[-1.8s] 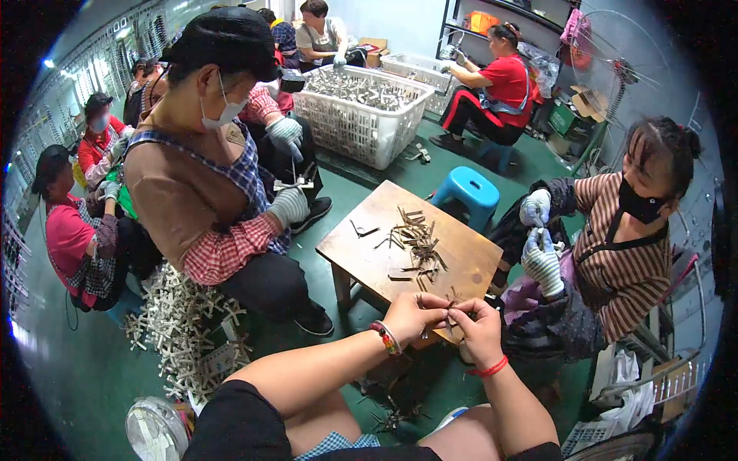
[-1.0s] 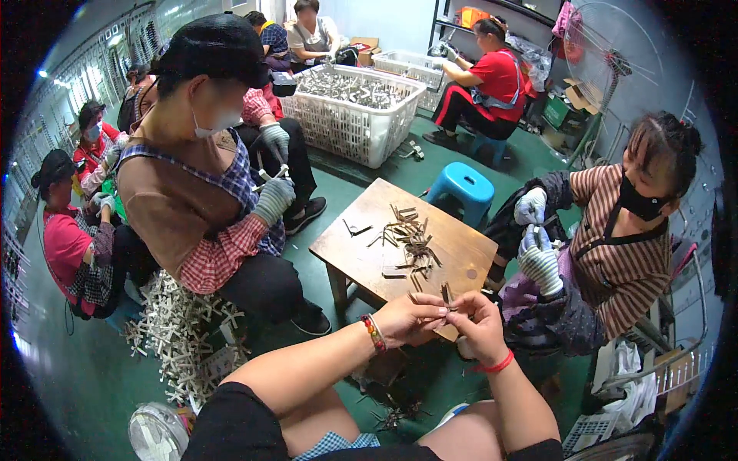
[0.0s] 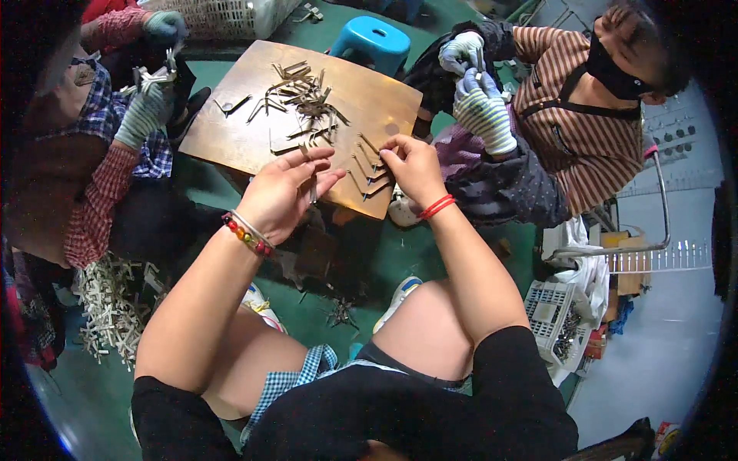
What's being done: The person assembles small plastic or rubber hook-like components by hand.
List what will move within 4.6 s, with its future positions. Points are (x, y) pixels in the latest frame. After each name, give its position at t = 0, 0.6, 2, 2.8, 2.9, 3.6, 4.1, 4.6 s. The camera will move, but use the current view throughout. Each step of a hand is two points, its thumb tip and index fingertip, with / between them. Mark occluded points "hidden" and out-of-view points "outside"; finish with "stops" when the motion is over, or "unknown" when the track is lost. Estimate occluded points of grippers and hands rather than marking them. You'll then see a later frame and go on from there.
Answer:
bent metal spring clip: (311, 179) (333, 176) (349, 178) (338, 181) (339, 183) (225, 97) (230, 104) (230, 104)
bunch of bent metal strips: hidden hidden hidden hidden hidden hidden (335, 120) (349, 100)
left hand: (318, 171)/(332, 155) (337, 170)/(339, 165) (339, 175)/(343, 164) (334, 191)/(339, 189) (330, 192)/(339, 191) (388, 272)/(371, 280) (383, 268)/(366, 271) (404, 218)/(394, 209)
right hand: (388, 149)/(389, 147) (390, 154)/(374, 152) (357, 177)/(355, 172) (360, 201)/(351, 189) (359, 203)/(350, 194) (233, 89)/(242, 84) (339, 113)/(360, 111) (356, 105)/(375, 100)

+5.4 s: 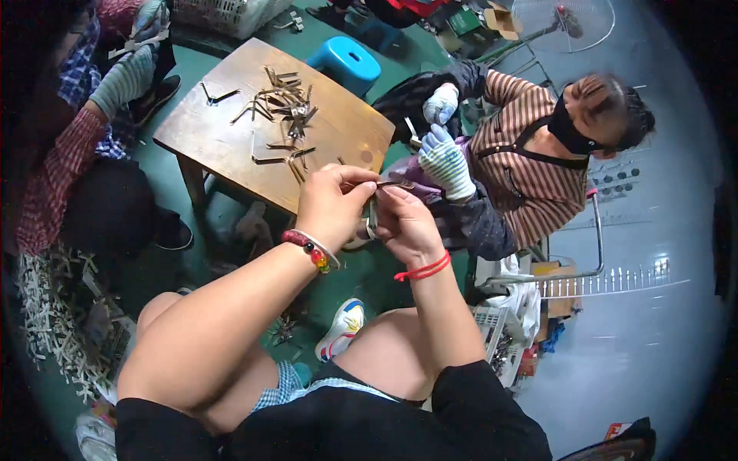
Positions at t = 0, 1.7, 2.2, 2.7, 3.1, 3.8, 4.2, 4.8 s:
bunch of bent metal strips: (381, 191) (328, 188) (336, 192) (302, 178) (304, 180) (314, 186) (311, 189) (277, 179)
bent metal spring clip: hidden hidden (348, 178) (329, 188) (337, 195) (350, 206) (348, 196) (339, 158)
left hand: (369, 186)/(373, 179) (330, 184)/(335, 180) (347, 183)/(349, 179) (332, 186)/(331, 182) (336, 192)/(337, 183) (345, 201)/(347, 197) (339, 202)/(342, 198) (303, 184)/(309, 178)
right hand: (386, 189)/(380, 193) (373, 191)/(358, 178) (387, 184)/(374, 182) (356, 200)/(342, 196) (353, 199)/(351, 194) (356, 205)/(359, 201) (362, 209)/(357, 200) (353, 164)/(349, 161)

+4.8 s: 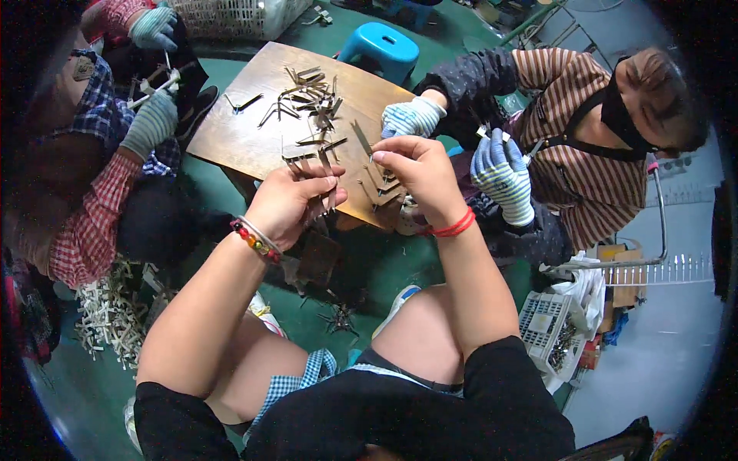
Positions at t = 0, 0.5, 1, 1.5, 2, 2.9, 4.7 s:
bunch of bent metal strips: (307, 176) (304, 177) (304, 182) (308, 181) (307, 179) (304, 175) (272, 183)
bent metal spring clip: (368, 148) (384, 136) (383, 157) hidden hidden hidden hidden
bent metal spring clip: (327, 175) (335, 173) (337, 180) (340, 182) (341, 182) (346, 179) (253, 98)
left hand: (332, 178)/(339, 172) (340, 174)/(341, 171) (338, 179)/(342, 172) (342, 182)/(344, 175) (341, 179)/(342, 172) (338, 175)/(342, 167) (280, 163)/(297, 161)
right hand: (383, 153)/(379, 149) (398, 146)/(391, 141) (398, 155)/(396, 154) (393, 157)/(386, 140) (389, 146)/(382, 135) (356, 178)/(348, 171) (319, 109)/(302, 95)

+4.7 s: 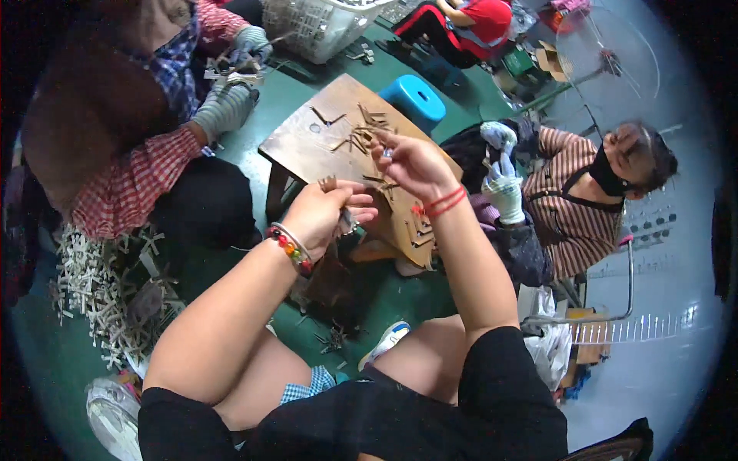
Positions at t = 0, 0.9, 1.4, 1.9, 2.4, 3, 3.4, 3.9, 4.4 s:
bunch of bent metal strips: (337, 202) (382, 212) (378, 209) (379, 210) (379, 209) (375, 217) (364, 213) (372, 207) (380, 207)
bent metal spring clip: hidden (422, 217) (421, 221) (420, 221) (422, 223) (419, 213) (403, 212) (318, 125) (317, 133)
left hand: (351, 187)/(361, 189) (407, 212)/(407, 211) (404, 210)/(404, 208) (407, 213)/(407, 212) (405, 214)/(406, 208) (403, 217)/(407, 220) (397, 213)/(403, 216) (369, 221)/(380, 211) (387, 198)/(395, 199)
right hand: (388, 151)/(374, 134) (425, 212)/(424, 212) (422, 217)/(418, 213) (417, 218)/(413, 213) (414, 221)/(410, 215) (422, 225)/(421, 215) (412, 224)/(411, 218) (330, 125)/(332, 123) (432, 203)/(425, 185)

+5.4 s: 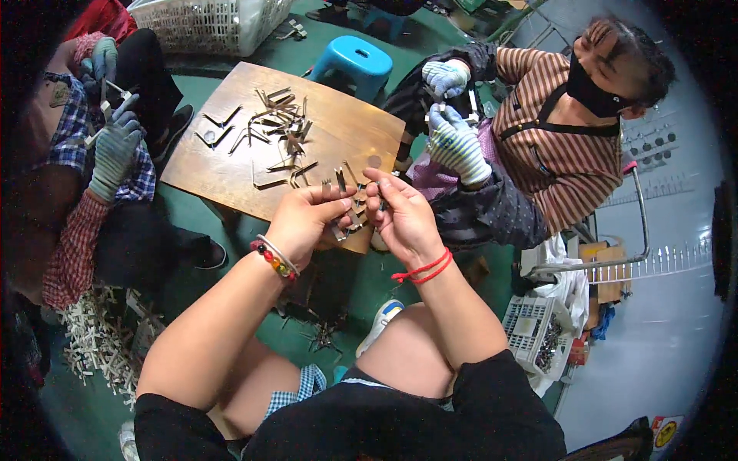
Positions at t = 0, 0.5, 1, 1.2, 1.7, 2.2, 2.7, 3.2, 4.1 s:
bunch of bent metal strips: (331, 205) (315, 194) (307, 190) (305, 187) (312, 196) (304, 196) (295, 196) hidden hidden
bent metal spring clip: (345, 194) (339, 192) (339, 193) (342, 197) (348, 203) (344, 204) (339, 205) (288, 177) (230, 158)
left hand: (348, 201)/(354, 194) (342, 195)/(353, 185) (336, 193)/(336, 186) (338, 193)/(338, 187) (339, 194)/(340, 185) (355, 206)/(361, 200) (333, 202)/(336, 195) (280, 187)/(292, 190) (378, 294)/(403, 268)
right hand: (383, 181)/(369, 173) (371, 183)/(357, 180) (373, 178)/(359, 172) (365, 191)/(358, 185) (355, 196)/(349, 191) (356, 206)/(351, 200) (359, 206)/(355, 191) (317, 177)/(314, 175) (344, 171)/(317, 159)

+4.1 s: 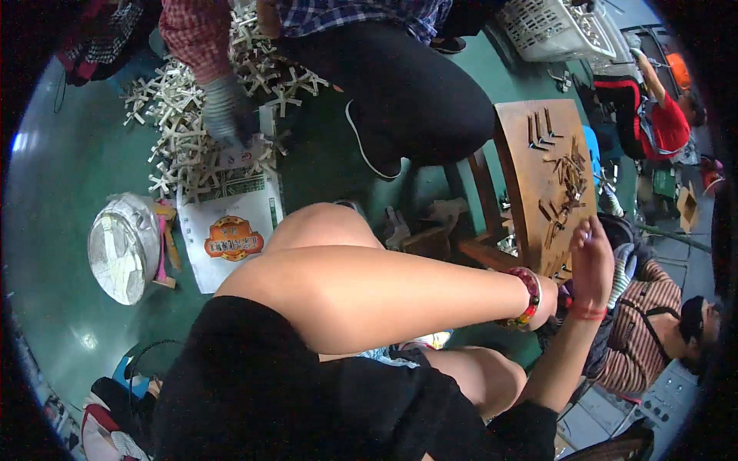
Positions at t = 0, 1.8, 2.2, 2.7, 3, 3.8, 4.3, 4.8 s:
bent metal spring clip: hidden hidden hidden hidden hidden (585, 260) (541, 113) (544, 114)
left hand: (524, 319)/(543, 317) (537, 226)/(542, 225) (525, 278)/(526, 277) (560, 213)/(559, 209) (547, 255)/(544, 249) (541, 241)/(543, 241) (513, 233)/(518, 232) (541, 233)/(545, 245)
right hand: (588, 240)/(581, 216) (554, 245)/(556, 241) (548, 220)/(534, 212) (543, 203)/(549, 207) (551, 268)/(552, 266) (560, 261)/(564, 255) (538, 117)/(538, 115) (580, 212)/(578, 195)

